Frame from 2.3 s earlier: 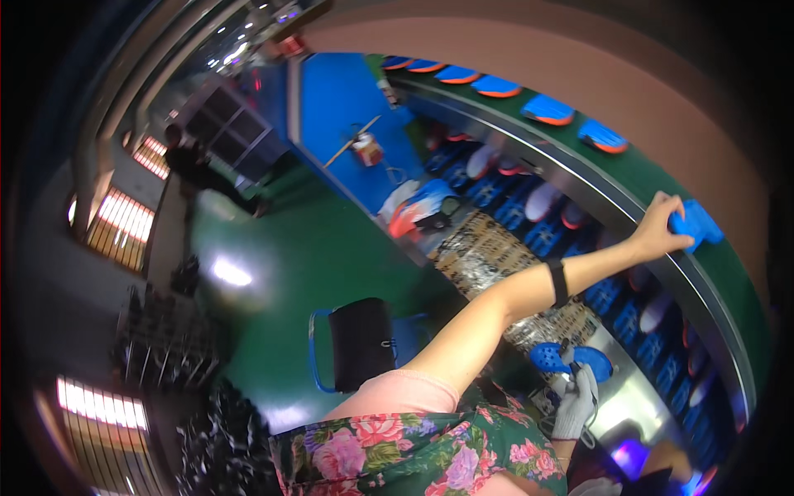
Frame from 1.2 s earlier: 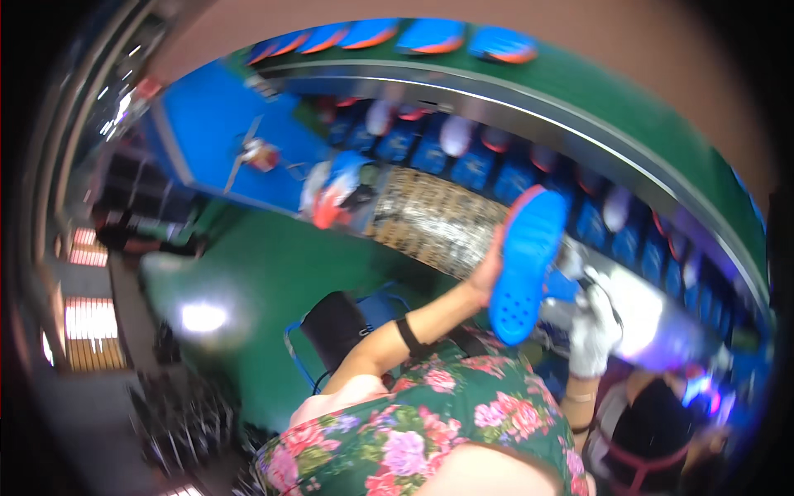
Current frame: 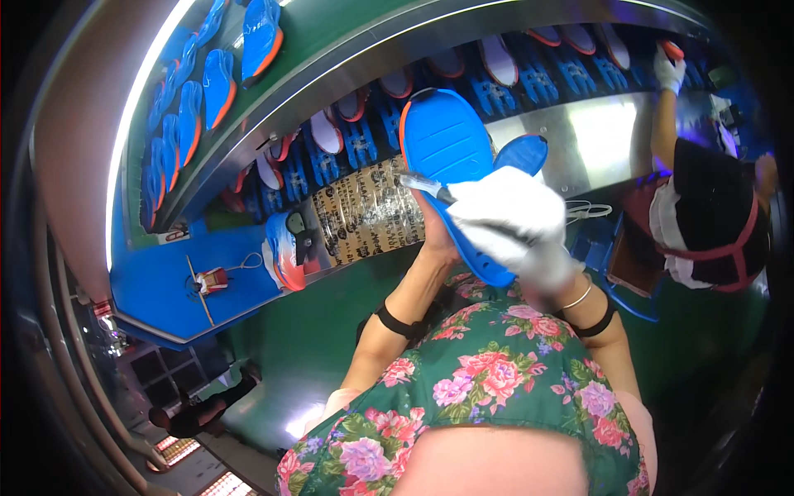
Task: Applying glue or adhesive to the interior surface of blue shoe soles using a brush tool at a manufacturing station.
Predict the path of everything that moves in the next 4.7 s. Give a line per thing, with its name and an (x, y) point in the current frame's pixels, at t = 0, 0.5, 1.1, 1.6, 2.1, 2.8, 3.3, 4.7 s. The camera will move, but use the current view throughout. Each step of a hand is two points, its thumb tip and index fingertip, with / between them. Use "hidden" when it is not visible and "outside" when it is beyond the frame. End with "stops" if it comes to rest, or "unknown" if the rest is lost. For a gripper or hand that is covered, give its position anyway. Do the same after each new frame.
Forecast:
glue brush with black handle: (444, 193) (467, 187) (468, 207) (461, 234) (465, 260) (553, 152) (547, 114) (510, 146)
blue shoe sole with orange edge: (454, 180) (451, 180) (422, 161) (420, 151) (449, 149) (452, 34) (473, 107) (468, 145)
left hand: (406, 184)/(465, 162) (386, 177)/(462, 153) (363, 162)/(461, 160) (357, 146)/(453, 136) (380, 113)/(479, 118) (376, 1)/outside (392, 104)/(460, 72) (442, 152)/(495, 125)
right hand: (475, 224)/(462, 208) (486, 224)/(478, 207) (488, 240)/(480, 220) (477, 265)/(467, 253) (489, 281)/(481, 272) (572, 158)/(568, 138) (572, 125)/(562, 100) (524, 182)/(525, 158)

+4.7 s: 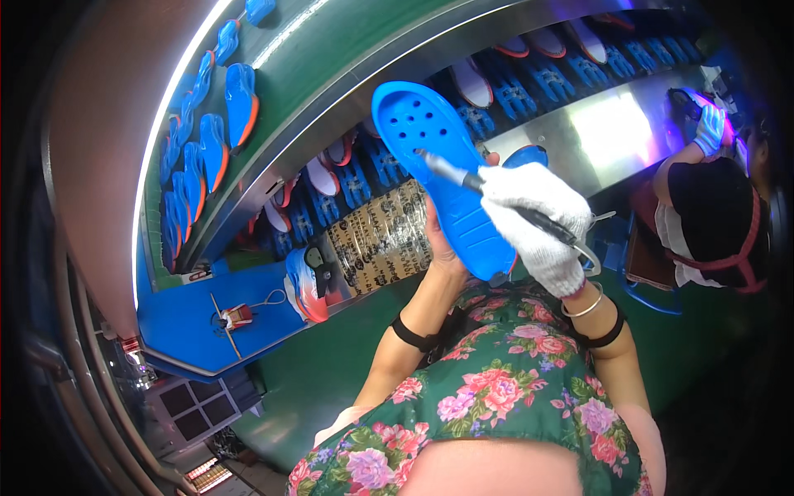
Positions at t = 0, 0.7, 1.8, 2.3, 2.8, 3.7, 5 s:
glue brush with black handle: (473, 182) (475, 199) (487, 231) (503, 232) (480, 269) (491, 247) (512, 210)
blue shoe sole with orange edge: (447, 180) (423, 155) (479, 154) (506, 152) (498, 138) (462, 168) (269, 74)
left hand: (419, 192)/(473, 153) (390, 170)/(463, 129) (417, 156)/(502, 151) (443, 141)/(514, 149) (437, 136)/(512, 136) (418, 174)/(485, 164) (276, 88)/(311, 57)
right hand: (492, 215)/(488, 193) (492, 225)/(487, 206) (507, 259)/(500, 250) (519, 266)/(505, 256) (505, 287)/(494, 274) (513, 263)/(505, 250) (521, 212)/(515, 203)

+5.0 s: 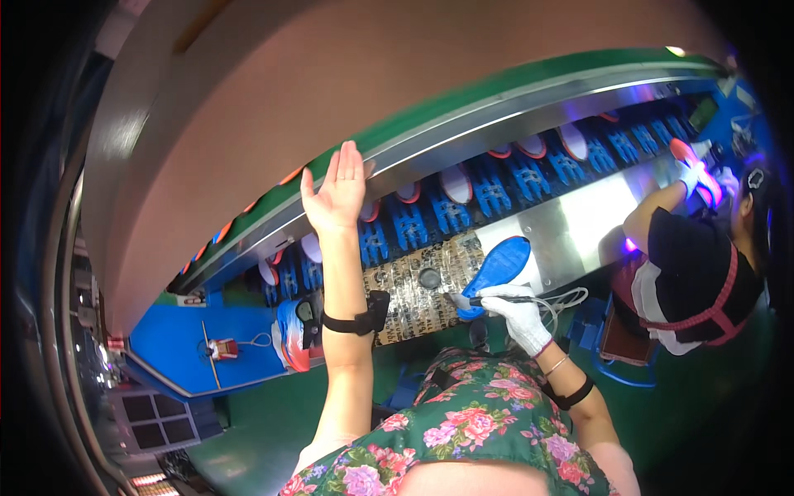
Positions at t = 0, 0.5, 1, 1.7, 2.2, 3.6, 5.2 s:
glue brush with black handle: (479, 301) (507, 296) (509, 288) (486, 287) (453, 261) (435, 317) (438, 359)
blue shoe sole with orange edge: hidden hidden (423, 72) (449, 290) (449, 306) (428, 284) (439, 263)
left hand: (301, 168)/(334, 145) (530, 47)/(494, 24) (387, 83)/(394, 75) (392, 278)/(461, 264) (402, 297)/(450, 269) (374, 283)/(440, 256) (379, 235)/(449, 232)
right hand: (486, 304)/(482, 295) (512, 300)/(508, 293) (513, 290)/(509, 284) (498, 301)/(495, 282) (468, 302)/(460, 290) (452, 338)/(448, 328) (455, 376)/(440, 372)

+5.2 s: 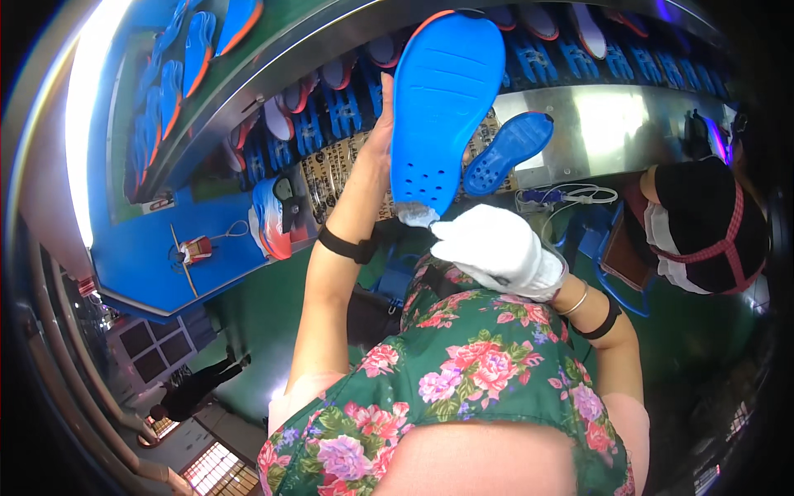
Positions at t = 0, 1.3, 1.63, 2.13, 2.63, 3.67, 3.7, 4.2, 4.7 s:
glue brush with black handle: (440, 227) (501, 162) (504, 138) (479, 125) (481, 128) (474, 166) (471, 171) (464, 212) (468, 211)
blue shoe sole with orange edge: (439, 114) (472, 134) (476, 133) (486, 134) (456, 111) (434, 89) (435, 87) (453, 79) (490, 88)
left hand: (365, 78)/(452, 80) (428, 143)/(478, 127) (422, 145)/(480, 127) (445, 162)/(491, 146) (413, 122)/(480, 100) (378, 103)/(464, 80) (378, 101)/(462, 79) (381, 92)/(477, 79) (399, 92)/(472, 92)
right hand: (461, 252)/(444, 243) (516, 181)/(514, 166) (523, 174)/(523, 156) (498, 188)/(479, 152) (496, 169)/(493, 137) (477, 215)/(472, 203) (476, 215)/(469, 203) (483, 224)/(479, 212) (489, 231)/(482, 219)

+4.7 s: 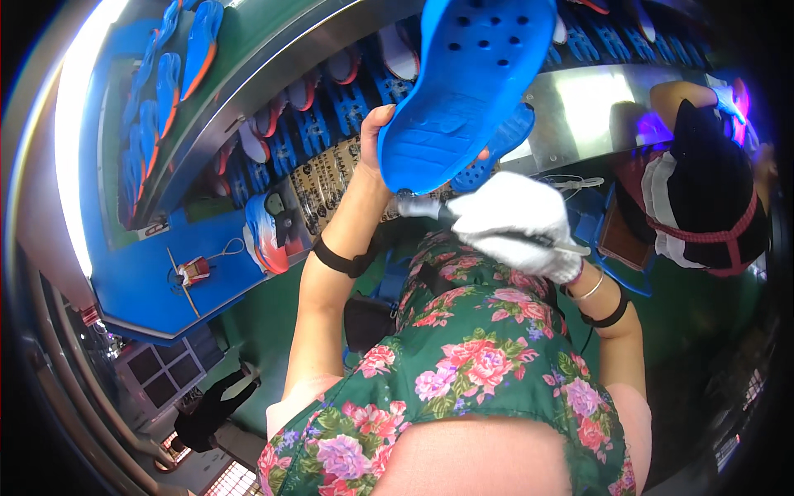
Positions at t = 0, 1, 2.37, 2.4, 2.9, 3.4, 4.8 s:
glue brush with black handle: (448, 213) (488, 146) (471, 168) (474, 168) (503, 173) (508, 168) (454, 94)
blue shoe sole with orange edge: (457, 89) (463, 100) (208, 15) stops
blue shoe sole with orange edge: hidden hidden hidden hidden outside outside (449, 147)
left hand: (372, 101)/(444, 92) (396, 99)/(465, 100) (219, 63)/(270, 19) (228, 52)/(283, 14) outside outside (381, 128)/(456, 108)
right hand: (472, 230)/(461, 220) (503, 166)/(500, 148) (482, 172)/(478, 160) (485, 172)/(481, 160) (509, 179)/(506, 168) (517, 175)/(513, 162) (472, 155)/(463, 127)

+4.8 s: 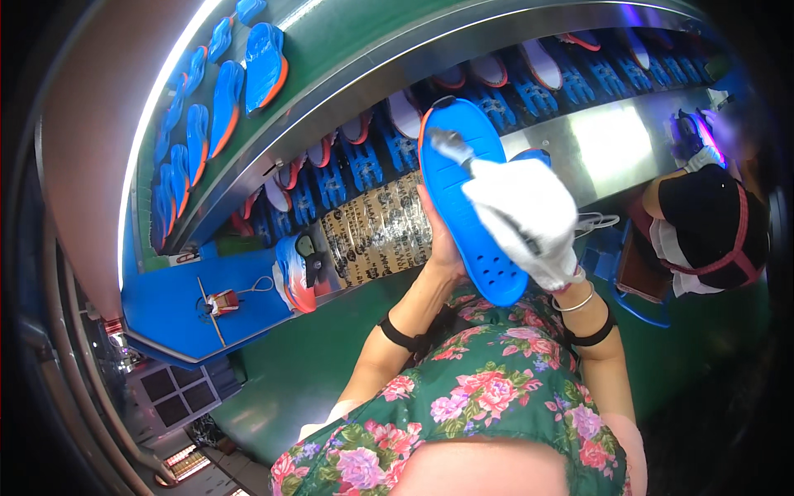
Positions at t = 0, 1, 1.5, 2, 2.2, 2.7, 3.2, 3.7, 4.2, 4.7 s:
glue brush with black handle: (471, 161) (461, 220) (464, 236) (468, 244) (462, 271) (485, 250) (515, 211) (507, 206) (482, 164) (473, 205)
blue shoe sole with orange edge: (469, 201) (424, 173) (410, 166) (450, 160) (461, 166) (473, 171) (488, 201) (470, 193) (483, 197) (467, 174)
left hand: (411, 186)/(474, 165) (367, 176)/(456, 157) (351, 170)/(438, 145) (383, 128)/(472, 126) (398, 124)/(484, 134) (429, 127)/(486, 141) (467, 197)/(490, 188) (428, 211)/(481, 185) (448, 214)/(492, 195) (433, 184)/(491, 164)
right hand: (487, 211)/(479, 189) (474, 253)/(464, 239) (484, 263)/(477, 247) (485, 275)/(468, 264) (486, 286)/(475, 276) (504, 252)/(500, 240) (530, 224)/(527, 212) (521, 224)/(520, 208) (499, 216)/(481, 193) (495, 225)/(488, 205)

